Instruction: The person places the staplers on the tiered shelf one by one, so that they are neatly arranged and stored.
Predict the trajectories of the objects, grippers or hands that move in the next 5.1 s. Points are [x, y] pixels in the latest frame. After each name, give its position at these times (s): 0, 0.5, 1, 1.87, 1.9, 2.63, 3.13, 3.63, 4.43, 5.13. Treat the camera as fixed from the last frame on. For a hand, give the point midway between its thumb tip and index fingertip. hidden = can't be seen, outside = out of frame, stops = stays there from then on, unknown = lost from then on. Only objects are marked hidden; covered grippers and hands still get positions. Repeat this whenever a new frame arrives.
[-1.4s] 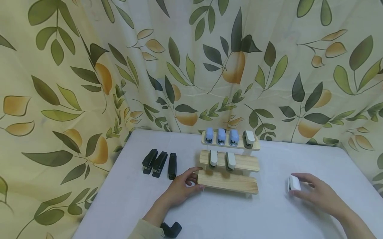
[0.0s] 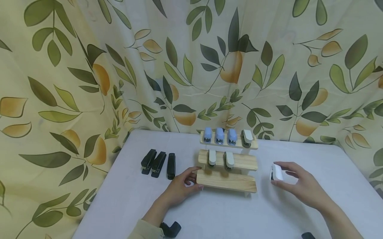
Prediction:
small white stapler: [276, 173] [270, 169] [262, 167] [251, 162] [251, 162] [247, 161] stops
right hand: [279, 171] [272, 168] [265, 164] [254, 160] [254, 160] [251, 159] [250, 158] [250, 158] [254, 159] [262, 162]

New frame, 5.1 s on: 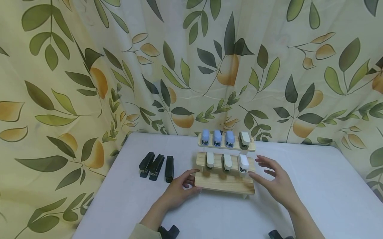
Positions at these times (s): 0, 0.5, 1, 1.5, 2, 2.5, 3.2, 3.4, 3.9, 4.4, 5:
right hand: [259, 163] [261, 168] [259, 175] [254, 183] stops

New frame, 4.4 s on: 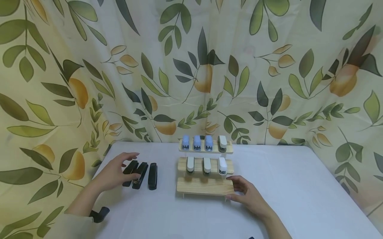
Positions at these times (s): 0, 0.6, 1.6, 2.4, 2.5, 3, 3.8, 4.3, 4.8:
black stapler: [130, 171] [130, 171] [129, 172] [130, 171] [130, 171] [131, 171] [129, 171] [129, 166] [129, 159]
left hand: [147, 164] [138, 167] [138, 169] [139, 169] [140, 169] [141, 170] [138, 168] [138, 163] [137, 155]

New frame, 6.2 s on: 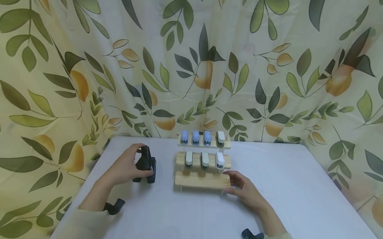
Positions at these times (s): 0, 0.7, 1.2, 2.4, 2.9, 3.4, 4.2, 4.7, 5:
black stapler: [147, 161] [168, 179] [174, 182] [181, 185] [183, 185] [183, 185] [185, 184] stops
left hand: [157, 158] [179, 176] [186, 179] [193, 182] [194, 182] [194, 179] stops

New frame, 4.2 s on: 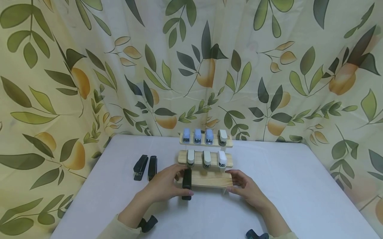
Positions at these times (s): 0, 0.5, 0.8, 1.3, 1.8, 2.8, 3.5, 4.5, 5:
left hand: [197, 179] [198, 178] [198, 177] [198, 177] [195, 176] [168, 169] [153, 165] [148, 163] [151, 162]

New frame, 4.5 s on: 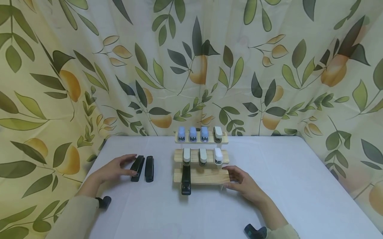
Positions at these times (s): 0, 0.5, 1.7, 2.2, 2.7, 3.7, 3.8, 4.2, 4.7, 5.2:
black stapler: [137, 167] [138, 167] [137, 169] [135, 168] [133, 167] [137, 166] [138, 165] [143, 165] [151, 165] [162, 167]
left hand: [144, 163] [147, 162] [146, 164] [144, 163] [142, 162] [146, 161] [147, 161] [152, 161] [161, 162] [172, 162]

